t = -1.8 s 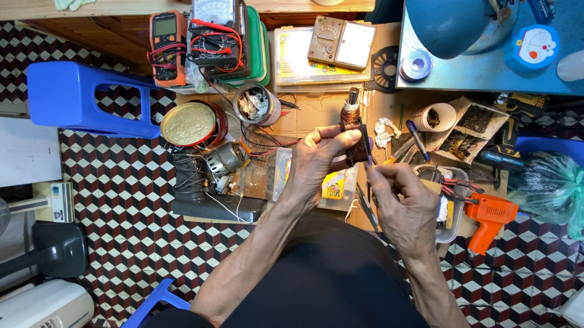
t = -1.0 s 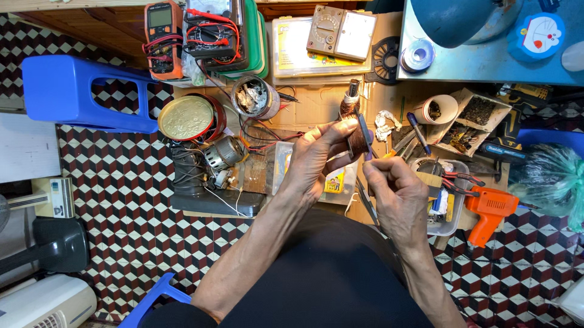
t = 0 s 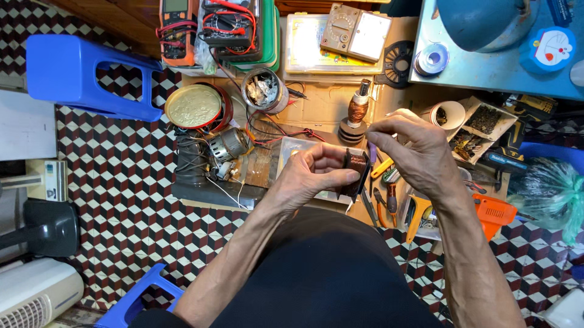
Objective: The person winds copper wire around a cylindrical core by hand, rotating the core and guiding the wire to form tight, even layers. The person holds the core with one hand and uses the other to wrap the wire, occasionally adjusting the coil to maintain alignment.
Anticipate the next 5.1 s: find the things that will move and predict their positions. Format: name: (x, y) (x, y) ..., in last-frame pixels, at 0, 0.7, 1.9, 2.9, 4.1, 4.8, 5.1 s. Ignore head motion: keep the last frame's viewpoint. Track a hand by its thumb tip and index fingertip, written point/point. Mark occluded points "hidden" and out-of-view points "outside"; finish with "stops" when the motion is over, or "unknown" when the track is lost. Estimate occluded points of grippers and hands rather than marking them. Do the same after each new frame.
black bobbin wound with copper wire: (354, 171) (349, 158) (355, 156) (357, 144) (360, 147) (352, 175) (353, 176)
left hand: (353, 175)/(352, 158) (352, 174)/(342, 152) (357, 171)/(349, 147) (355, 140)/(348, 130) (350, 137)/(355, 132) (347, 177)/(349, 160) (352, 185)/(349, 165)
right hand: (371, 139)/(370, 135) (380, 159)/(385, 160) (386, 169)/(388, 169) (375, 180)/(376, 177) (366, 178)/(362, 175) (366, 142)/(363, 136) (372, 143)/(372, 139)

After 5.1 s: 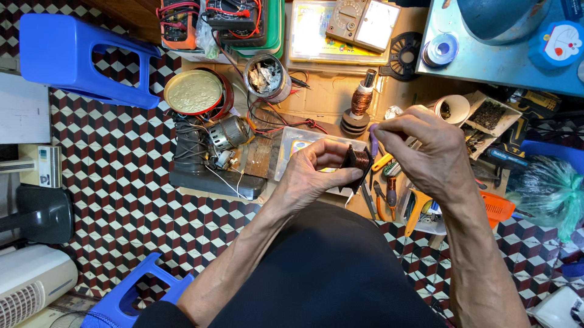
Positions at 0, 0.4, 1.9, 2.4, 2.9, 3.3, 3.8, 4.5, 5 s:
black bobbin wound with copper wire: (356, 167) (355, 161) (359, 148) (357, 142) (362, 146) (361, 145) (367, 143) (370, 152) (368, 177)
left hand: (355, 176)/(352, 155) (355, 171)/(352, 149) (358, 146)/(349, 135) (357, 137)/(347, 128) (354, 136)/(352, 132) (349, 133)/(355, 135) (351, 131)/(361, 130) (357, 139)/(365, 139) (363, 177)/(362, 162)
right hand: (377, 134)/(378, 129) (375, 140)/(381, 139) (375, 164)/(378, 162) (369, 172)/(370, 172) (372, 172)/(372, 173) (374, 172)/(373, 173) (376, 163)/(373, 157) (378, 161)/(372, 155) (381, 134)/(378, 125)

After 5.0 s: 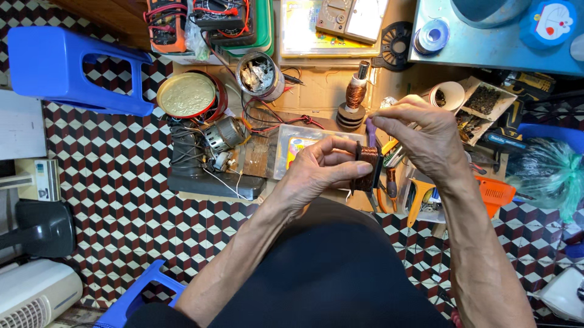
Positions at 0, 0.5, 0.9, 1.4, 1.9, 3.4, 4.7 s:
black bobbin wound with copper wire: (367, 168) (352, 148) (352, 140) (349, 133) (349, 130) (351, 124) (350, 152)
left hand: (361, 168)/(360, 153) (358, 163)/(349, 140) (353, 152)/(347, 131) (351, 151)/(350, 131) (358, 142)/(340, 120) (346, 118)/(341, 115) (339, 141)/(349, 140)
right hand: (377, 124)/(373, 115) (385, 136)/(387, 130) (398, 140)/(398, 137) (394, 149)/(393, 145) (382, 153)/(380, 152) (367, 164)/(363, 166) (362, 158)/(357, 151)

